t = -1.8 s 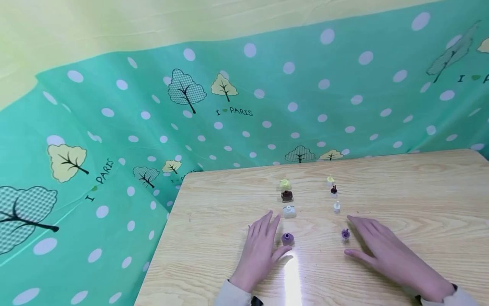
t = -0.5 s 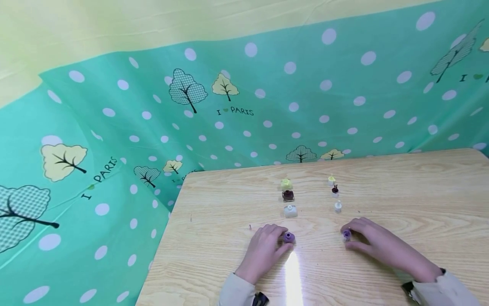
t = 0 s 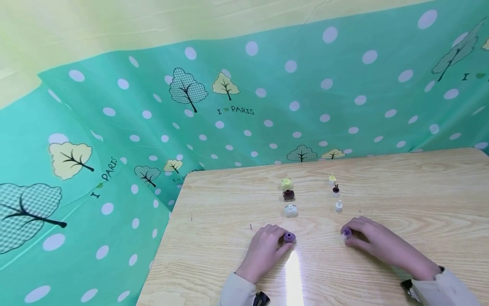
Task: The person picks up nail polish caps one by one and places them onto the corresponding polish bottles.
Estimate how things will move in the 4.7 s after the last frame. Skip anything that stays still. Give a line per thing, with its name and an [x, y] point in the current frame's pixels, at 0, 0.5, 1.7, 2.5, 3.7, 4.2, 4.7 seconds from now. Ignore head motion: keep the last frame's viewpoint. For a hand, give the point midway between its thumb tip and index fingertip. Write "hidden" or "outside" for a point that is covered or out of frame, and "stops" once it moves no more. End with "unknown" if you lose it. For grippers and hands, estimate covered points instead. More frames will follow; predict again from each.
white cap with purple brush: [347, 234] [345, 231] [341, 225] [332, 231] [324, 234] [320, 235] [318, 235]
right hand: [342, 240] [341, 238] [341, 232] [334, 238] [323, 241] [320, 241] [316, 242]

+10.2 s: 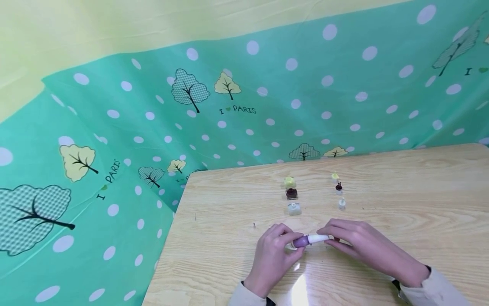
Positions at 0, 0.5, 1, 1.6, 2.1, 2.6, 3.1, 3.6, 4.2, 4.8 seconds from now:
white cap with purple brush: [318, 239] [317, 240] [319, 241] [317, 238] [318, 239] [318, 239] [318, 238] [309, 235] [303, 232] [298, 233]
right hand: [322, 241] [322, 246] [325, 245] [318, 243] [321, 244] [322, 243] [318, 242] [321, 236] [328, 234] [335, 236]

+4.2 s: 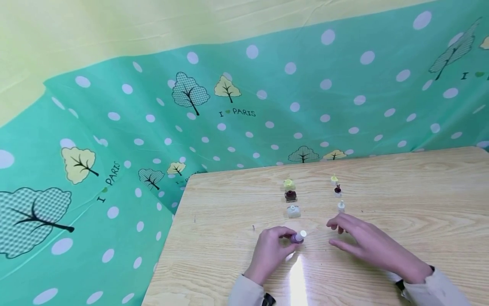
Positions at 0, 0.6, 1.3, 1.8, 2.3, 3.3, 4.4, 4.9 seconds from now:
left hand: [298, 243] [298, 246] [289, 242] [286, 229] [284, 220] [288, 213] [286, 215] [283, 215]
right hand: [327, 236] [334, 239] [338, 231] [347, 217] [345, 211] [338, 214] stops

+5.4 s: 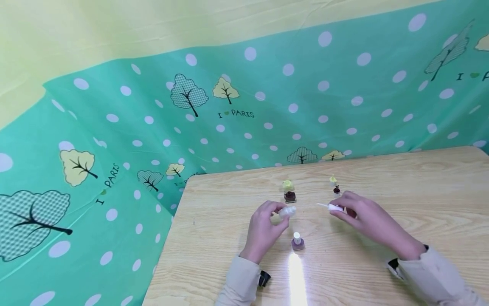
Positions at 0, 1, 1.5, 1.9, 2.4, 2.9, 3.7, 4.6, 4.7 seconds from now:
white nail polish bottle: [287, 212] [293, 216] [294, 217] [296, 216] [299, 218] stops
white cap with white brush: [335, 208] [322, 213] [320, 215] [319, 215] [314, 216] [315, 218] [312, 217] stops
left hand: [285, 215] [294, 218] [295, 219] [296, 219] [300, 220] stops
right hand: [330, 211] [318, 217] [315, 220] [314, 219] [309, 222] [311, 225] [313, 222] stops

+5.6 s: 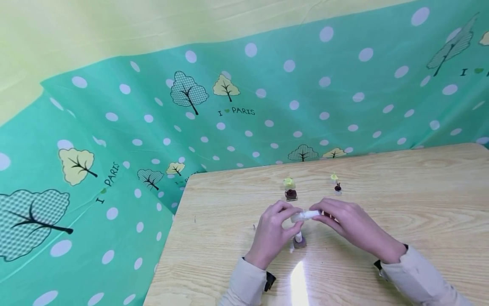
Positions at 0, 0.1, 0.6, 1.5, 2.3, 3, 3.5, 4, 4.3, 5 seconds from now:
white cap with white brush: [312, 214] [312, 214] [312, 213] [311, 213] [311, 212] [312, 211] [309, 209] [299, 208] [296, 210] [294, 210]
left hand: [301, 219] [301, 219] [301, 218] [300, 218] [300, 218] [301, 215] [296, 212] [290, 213] [289, 216] [289, 220]
right hand: [312, 218] [313, 219] [311, 217] [310, 218] [310, 216] [310, 214] [312, 211] [317, 211] [322, 211] [333, 213]

